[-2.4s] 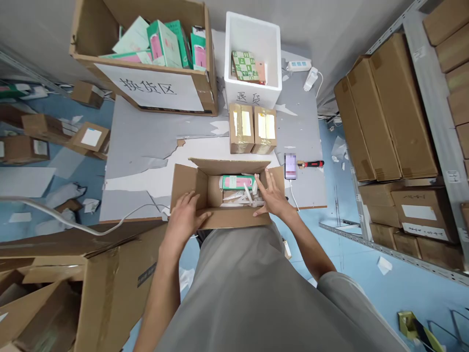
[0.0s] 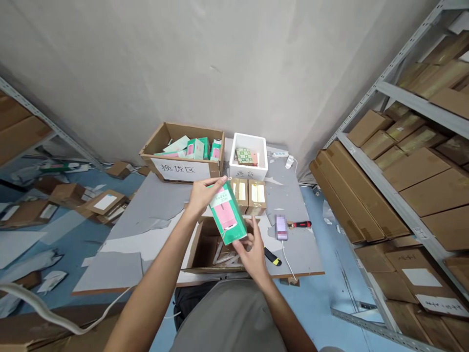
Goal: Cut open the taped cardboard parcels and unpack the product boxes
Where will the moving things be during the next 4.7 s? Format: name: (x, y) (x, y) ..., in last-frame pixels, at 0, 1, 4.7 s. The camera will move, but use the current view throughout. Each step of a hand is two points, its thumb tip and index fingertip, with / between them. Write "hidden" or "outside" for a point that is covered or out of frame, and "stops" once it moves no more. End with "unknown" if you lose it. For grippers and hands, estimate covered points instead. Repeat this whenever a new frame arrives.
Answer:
open cardboard shipping box: (218, 248) (218, 248) outside
left hand: (230, 177)/(227, 181) (214, 176)/(218, 178) outside
right hand: (233, 238)/(243, 215) (243, 221)/(235, 225) unknown

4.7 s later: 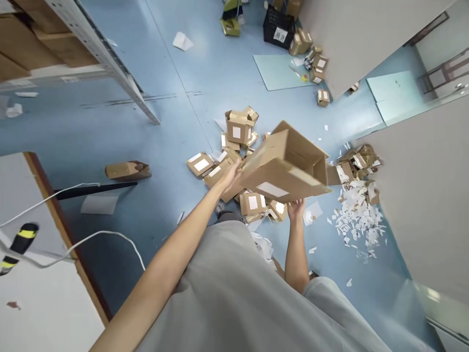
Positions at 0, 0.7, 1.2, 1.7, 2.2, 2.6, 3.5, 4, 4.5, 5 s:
open cardboard shipping box: (284, 166) (229, 181) (229, 181) hidden hidden hidden hidden hidden hidden hidden
small taped parcel with white labels: outside outside outside outside outside outside outside (45, 327) (53, 315) (56, 321)
left hand: (241, 158)/(243, 163) (145, 235)/(147, 234) (72, 317)/(78, 307) outside/(38, 348) outside outside outside outside (56, 346)/(60, 346) outside/(75, 344)

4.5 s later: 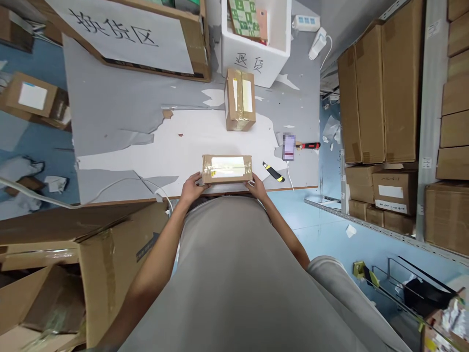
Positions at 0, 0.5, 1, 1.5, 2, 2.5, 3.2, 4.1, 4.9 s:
small taped parcel with white labels: (227, 169) (222, 168) (225, 165) (226, 163) (243, 161) (223, 163) (217, 164) (224, 163) (224, 163)
small taped parcel with white labels: (240, 99) (240, 99) (240, 99) (240, 99) (240, 99) (240, 99) (240, 99) (240, 99) (257, 108)
left hand: (213, 184)/(208, 176) (199, 180)/(202, 176) (203, 173)/(201, 170) (206, 165)/(205, 163) (239, 172)/(242, 165) (201, 165)/(201, 169) (199, 169)/(195, 170) (221, 144)/(204, 125) (258, 135)/(252, 119)
right hand: (242, 180)/(245, 171) (248, 175)/(245, 174) (246, 169)/(248, 168) (249, 160)/(248, 163) (266, 157)/(263, 165) (244, 160)/(245, 165) (238, 163)/(238, 167) (246, 136)/(249, 139) unknown

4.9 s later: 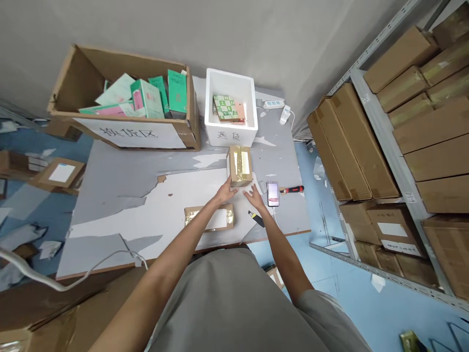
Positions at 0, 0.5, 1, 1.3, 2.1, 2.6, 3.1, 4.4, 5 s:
small taped parcel with white labels: (210, 218) (214, 218) (217, 223) (218, 225) (218, 225) (218, 225) (217, 225) (219, 227) (215, 230)
black and yellow utility knife: (256, 218) (245, 223) (214, 227) (188, 231) (165, 238) (202, 234) (242, 225) (220, 234) (167, 264)
left hand: (240, 189)/(235, 176) (191, 222)/(184, 214) (195, 229)/(197, 221) (197, 231)/(200, 222) (199, 230)/(202, 222) (197, 231)/(200, 221) (196, 231)/(197, 222) (196, 228)/(197, 223) (199, 226)/(197, 222)

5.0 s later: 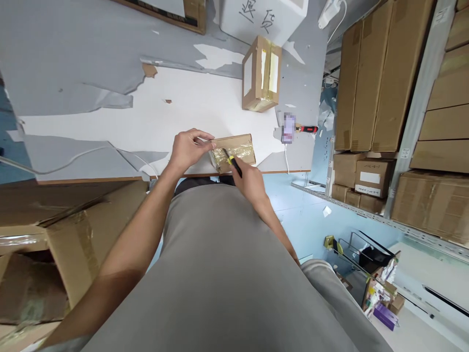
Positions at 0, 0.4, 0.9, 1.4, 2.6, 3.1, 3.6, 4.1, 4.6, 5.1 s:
black and yellow utility knife: (234, 164) (224, 167) (220, 165) (219, 163) (226, 161) (228, 166) (231, 171) (257, 155) (259, 161) (257, 163)
left hand: (218, 144)/(213, 140) (216, 145)/(213, 141) (216, 144)/(213, 141) (213, 146)/(213, 142) (218, 143)/(219, 141) (219, 146)/(220, 144) (216, 142)/(216, 140) (232, 138)/(231, 133) (248, 154)/(251, 147) (251, 156)/(256, 145)
right hand: (233, 164)/(230, 156) (221, 169)/(222, 161) (220, 169)/(221, 161) (222, 170)/(220, 166) (232, 165)/(228, 164) unknown

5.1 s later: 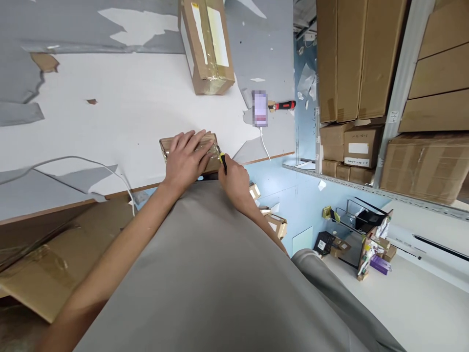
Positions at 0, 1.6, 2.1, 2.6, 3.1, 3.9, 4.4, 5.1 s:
small taped parcel with white labels: (191, 154) (185, 152) (198, 151) (197, 150) (198, 148) (197, 152) (178, 156) (198, 149)
black and yellow utility knife: (223, 161) (225, 149) (199, 153) (184, 155) (182, 154) (238, 146) (220, 147) (222, 136)
left hand: (212, 155)/(217, 141) (159, 163)/(153, 151) (177, 159)/(172, 149) (177, 158)/(173, 147) (175, 156)/(170, 148) (173, 157)/(167, 149) (138, 158)/(132, 156) (167, 142)/(168, 136)
right hand: (224, 164)/(222, 157) (222, 143)/(220, 145) (202, 155)/(195, 147) (197, 158)/(188, 154) (191, 161)/(185, 155) (246, 147)/(235, 145) (218, 145)/(215, 149) (224, 141)/(219, 129)

